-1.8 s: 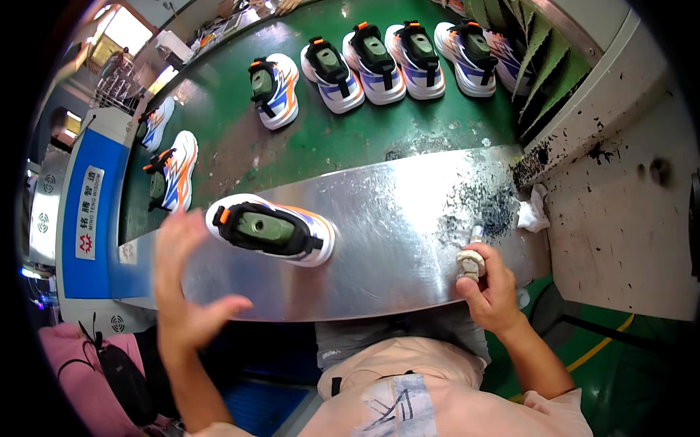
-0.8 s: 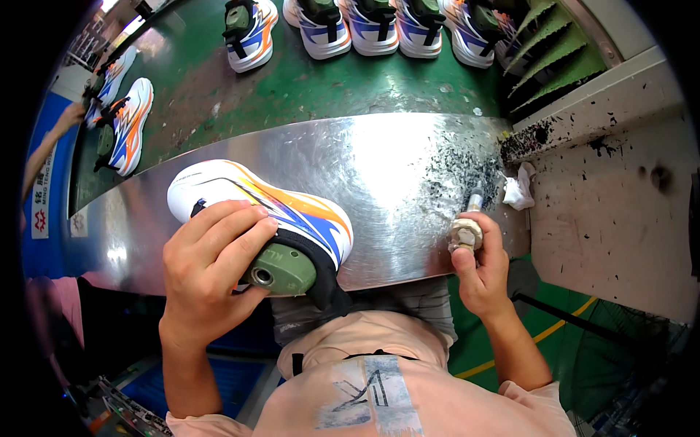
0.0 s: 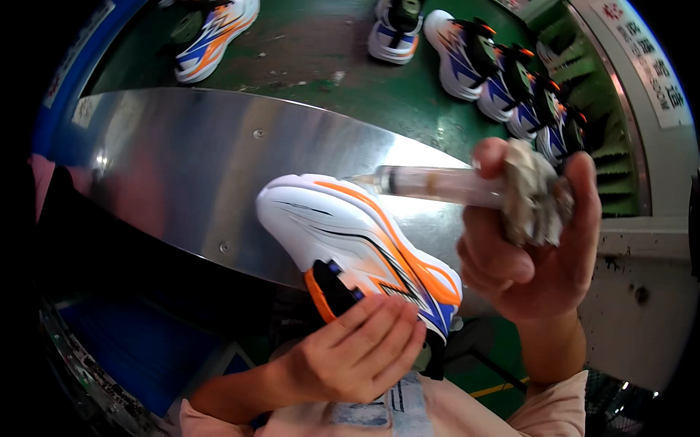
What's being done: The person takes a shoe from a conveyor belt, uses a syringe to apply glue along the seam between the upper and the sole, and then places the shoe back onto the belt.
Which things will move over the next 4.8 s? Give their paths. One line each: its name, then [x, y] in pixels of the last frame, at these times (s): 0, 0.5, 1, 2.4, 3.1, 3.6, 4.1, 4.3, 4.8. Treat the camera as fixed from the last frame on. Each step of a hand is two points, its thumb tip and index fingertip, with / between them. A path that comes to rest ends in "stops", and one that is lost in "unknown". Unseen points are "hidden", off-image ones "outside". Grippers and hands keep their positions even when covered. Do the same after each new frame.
white, orange and blue sneaker: [361, 257] [358, 259] [352, 259] [437, 278] [478, 274] [482, 296] [479, 282] [421, 297] [370, 296]
glue syringe with wrapped grip: [465, 188] [319, 171] [382, 211] [492, 319] [506, 310] [515, 320] [498, 290] [464, 239] [464, 304]
left hand: [395, 344]/[415, 328] [403, 360]/[413, 340] [394, 358]/[408, 341] [397, 325]/[415, 298] [439, 289]/[479, 233] [484, 260]/[468, 223] [469, 312]/[506, 268] [394, 309]/[428, 289] [349, 341]/[351, 349]
right hand: [582, 140]/[472, 151] [380, 77]/[309, 160] [502, 152]/[397, 200] [548, 330]/[487, 319] [538, 329]/[488, 307] [533, 355]/[500, 321] [522, 290]/[510, 283] [506, 225]/[483, 232] [529, 309]/[467, 299]

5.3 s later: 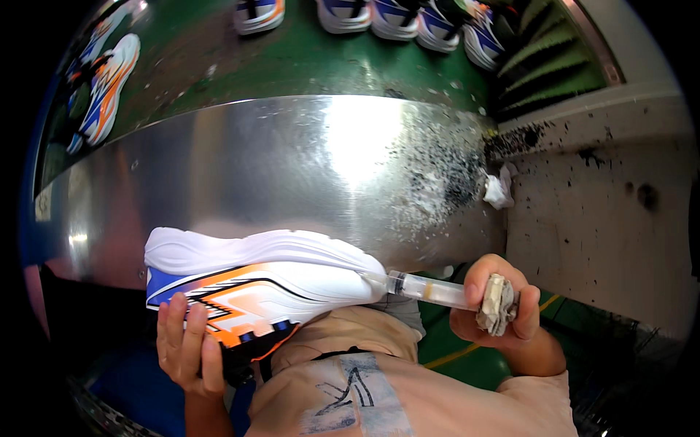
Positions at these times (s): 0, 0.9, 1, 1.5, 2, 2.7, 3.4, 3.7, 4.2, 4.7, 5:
white, orange and blue sneaker: [257, 286] [287, 220] [286, 209] [265, 173] [246, 167] [231, 174] [214, 6] [221, 12] stops
white, orange and blue sneaker: [106, 90] [106, 90] [106, 90] [106, 90] [106, 90] [106, 90] [106, 90] [119, 65] [112, 96] [183, 184] [205, 198]
glue syringe with wrapped grip: [446, 294] [426, 269] [425, 265] [466, 246] [343, 181] [320, 188] [455, 197] [462, 204] [458, 193] [464, 196] [449, 207]
left hand: [230, 334]/[208, 340] [228, 264]/[204, 188] [235, 244]/[214, 163] [205, 182]/[189, 123] [212, 161]/[176, 131] [203, 164]/[172, 141] [202, 14]/outside [133, 55]/[116, 40] [96, 121]/[90, 117] [183, 277]/[132, 195] [197, 240]/[199, 175]
right hand: [558, 295]/[452, 294] [487, 324]/[421, 280] [479, 330]/[422, 277] [502, 297]/[472, 236] [300, 232]/[337, 159] [287, 236]/[315, 171] [415, 236]/[442, 202] [416, 243]/[448, 209] [417, 228]/[445, 197] [430, 223]/[454, 192] [430, 231]/[443, 201]

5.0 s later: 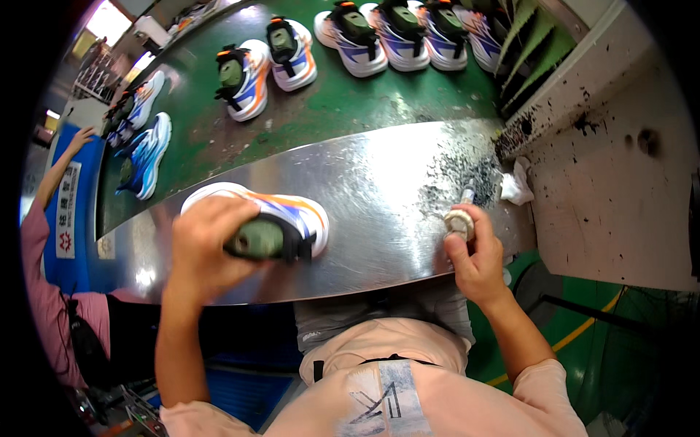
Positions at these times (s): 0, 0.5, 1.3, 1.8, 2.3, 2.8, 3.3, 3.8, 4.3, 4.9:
white, orange and blue sneaker: [260, 224] [276, 240] [267, 270] [278, 268] [281, 269] [266, 273] [275, 278] [290, 271] [311, 254] [368, 245]
glue syringe with wrapped grip: [463, 211] [459, 211] [338, 197] [199, 223] [183, 232] [254, 250] [351, 298] [413, 287] [418, 282] [441, 255]
left hand: [257, 255]/[254, 209] [278, 275]/[275, 236] [306, 326]/[304, 316] [318, 343]/[321, 325] [317, 346]/[317, 330] [308, 344]/[312, 331] [304, 331]/[303, 319] [299, 317]/[296, 301] [297, 298]/[295, 262] [341, 252]/[332, 193]
right hand: [447, 235]/[458, 207] [441, 235]/[455, 205] [414, 149]/[340, 188] [187, 160]/[188, 214] [155, 180]/[186, 226] [243, 226]/[270, 243] [412, 304]/[363, 295] [498, 278]/[419, 287] [488, 286]/[417, 285] [495, 268]/[429, 259]

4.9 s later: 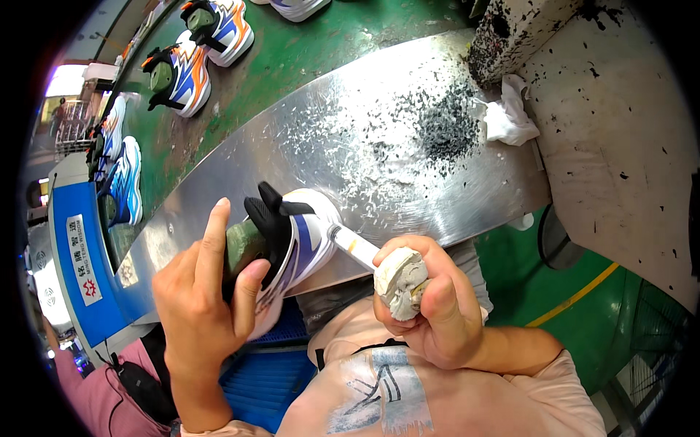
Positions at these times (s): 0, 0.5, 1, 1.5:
white, orange and blue sneaker: [282, 251] [285, 267] [239, 265] [219, 308]
glue syringe with wrapped grip: [372, 258] [346, 297] [392, 210] [191, 275]
left hand: [259, 264]/[224, 202] [246, 215]/[218, 203] [281, 296]/[247, 225] [239, 343]/[229, 345]
right hand: [452, 284]/[371, 254] [395, 370]/[346, 293] [452, 182]/[386, 197] [154, 214]/[184, 269]

